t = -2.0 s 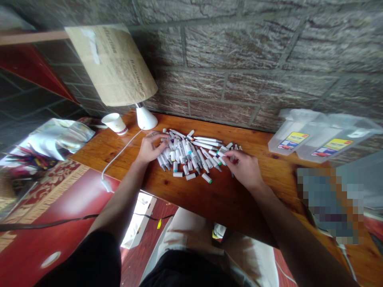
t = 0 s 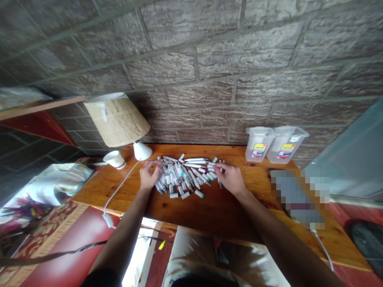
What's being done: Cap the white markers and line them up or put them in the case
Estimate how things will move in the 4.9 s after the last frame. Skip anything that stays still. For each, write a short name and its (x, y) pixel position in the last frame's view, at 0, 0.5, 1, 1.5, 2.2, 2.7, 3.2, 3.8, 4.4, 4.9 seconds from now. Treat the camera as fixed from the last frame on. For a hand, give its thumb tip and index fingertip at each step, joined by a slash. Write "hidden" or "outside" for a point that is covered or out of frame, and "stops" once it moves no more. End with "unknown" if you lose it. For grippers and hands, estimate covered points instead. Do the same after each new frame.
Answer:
left hand: (159, 164)/(160, 164) (158, 164)/(160, 164) (159, 163)/(161, 165) (157, 162)/(160, 165) (155, 162)/(160, 166) (152, 162)/(159, 166) (154, 157)/(157, 159) (140, 144)/(143, 144) (111, 132)/(113, 131) (139, 148)/(141, 150)
right hand: (214, 167)/(213, 169) (215, 166)/(214, 170) (217, 163)/(217, 170) (217, 162)/(219, 172) (219, 159)/(221, 171) (221, 160)/(223, 172) (219, 161)/(221, 172) stops

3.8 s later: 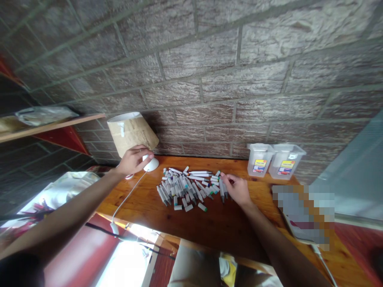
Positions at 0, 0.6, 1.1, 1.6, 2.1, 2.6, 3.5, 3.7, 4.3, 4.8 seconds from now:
left hand: (152, 157)/(154, 157) (129, 148)/(130, 146) (150, 161)/(152, 162) (168, 156)/(174, 161) (170, 163)/(174, 165) (184, 173)/(185, 172) (189, 180)/(188, 175) (196, 181)/(196, 174) (208, 191)/(211, 178) (186, 168)/(187, 167)
right hand: (222, 175)/(225, 186) (221, 175)/(224, 186) (221, 176)/(222, 186) (220, 176)/(223, 187) (219, 176)/(223, 187) (221, 176)/(223, 185) (219, 176)/(222, 187) (217, 178)/(217, 182) (213, 184)/(213, 178) (215, 187)/(215, 187)

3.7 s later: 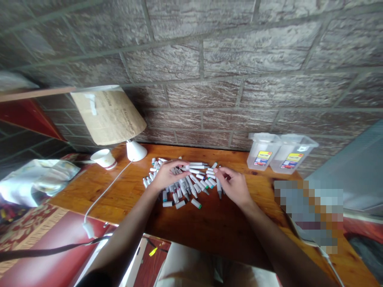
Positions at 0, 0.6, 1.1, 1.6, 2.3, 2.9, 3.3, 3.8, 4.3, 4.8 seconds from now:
left hand: (190, 174)/(189, 166) (203, 186)/(208, 170) (179, 159)/(179, 158) (189, 167)/(190, 165) (188, 172)/(190, 169) (184, 173)/(186, 172) (189, 178)/(190, 175) (189, 177)/(190, 176) (189, 177)/(189, 174) (188, 173)/(187, 172)
right hand: (215, 171)/(215, 176) (210, 178)/(209, 171) (211, 181)/(210, 181) (211, 181)/(211, 183) (213, 180)/(210, 183) (222, 176)/(221, 174) (220, 178)/(224, 170) (222, 179)/(225, 170) unknown

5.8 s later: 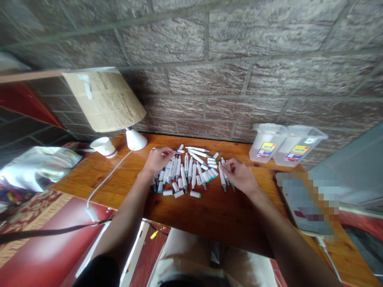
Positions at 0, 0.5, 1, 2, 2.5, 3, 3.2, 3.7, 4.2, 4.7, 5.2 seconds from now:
bunch of white markers and caps: (181, 171) (182, 171) (180, 171) (181, 172) (182, 170) (187, 171) (189, 172) (192, 172) (194, 173) (199, 173) (207, 175)
small bunch of white markers: (226, 175) (225, 174) (225, 174) (225, 174) (225, 174) (225, 174) (225, 174) (225, 174) (225, 174) (229, 175) (235, 174)
left hand: (175, 152)/(174, 154) (182, 157)/(182, 155) (167, 151)/(163, 155) (156, 175)/(146, 180) (160, 179)/(153, 177) (165, 179)/(159, 176) (168, 180)/(160, 177) (171, 179)/(163, 178) (176, 180)/(167, 179) (180, 180)/(171, 178) (189, 179)/(179, 178)
right hand: (222, 166)/(226, 166) (222, 166)/(225, 166) (222, 165)/(225, 166) (222, 166)/(225, 166) (222, 166)/(225, 166) (222, 166)/(225, 166) (222, 166)/(225, 166) (222, 166)/(224, 166) (222, 166)/(225, 166) (225, 165)/(227, 165) (230, 165)/(235, 164)

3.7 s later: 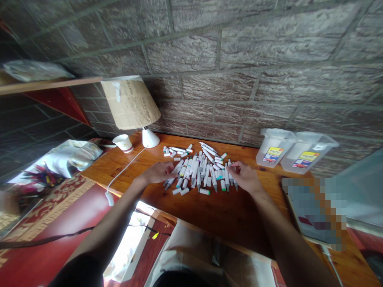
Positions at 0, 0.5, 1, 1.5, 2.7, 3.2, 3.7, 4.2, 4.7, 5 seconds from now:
white cap with green end: (205, 191) (205, 191) (205, 191) (205, 191) (226, 202) (225, 185) (226, 175) (227, 174) (229, 171) (225, 170)
bunch of white markers and caps: (198, 171) (201, 172) (205, 173) (213, 175) stops
small bunch of white markers: (230, 175) (230, 175) (233, 177) (240, 176) (243, 169) stops
white cap with dark end: (184, 191) (184, 191) (184, 191) (184, 191) (184, 191) (196, 199) (192, 204) (216, 154) (213, 159) (207, 163)
left hand: (179, 175)/(172, 174) (183, 176)/(175, 175) (187, 177)/(179, 175) (195, 177)/(186, 175) (192, 205)/(189, 198) (192, 205)/(193, 200) (189, 206)/(195, 202) (214, 157)/(217, 158) (209, 164)/(213, 159) (209, 169)/(213, 163)
right hand: (228, 168)/(230, 168) (228, 168)/(230, 169) (230, 167)/(233, 168) (236, 167)/(241, 167) (227, 209)/(225, 205) (226, 190)/(227, 190) (227, 173)/(228, 174) stops

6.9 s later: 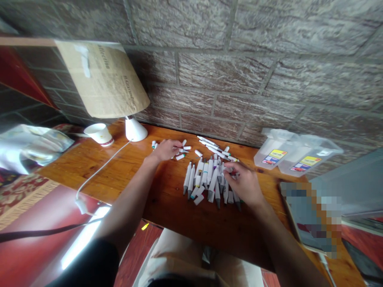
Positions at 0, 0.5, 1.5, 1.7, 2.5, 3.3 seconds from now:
bunch of white marker caps: (177, 151) (175, 150) (163, 151) (165, 151) (180, 160) (188, 161)
left hand: (178, 150)/(183, 149) (181, 153)/(186, 152) (153, 141)/(152, 138) (159, 142)/(158, 140) (179, 152)/(178, 147) (187, 158)/(187, 153)

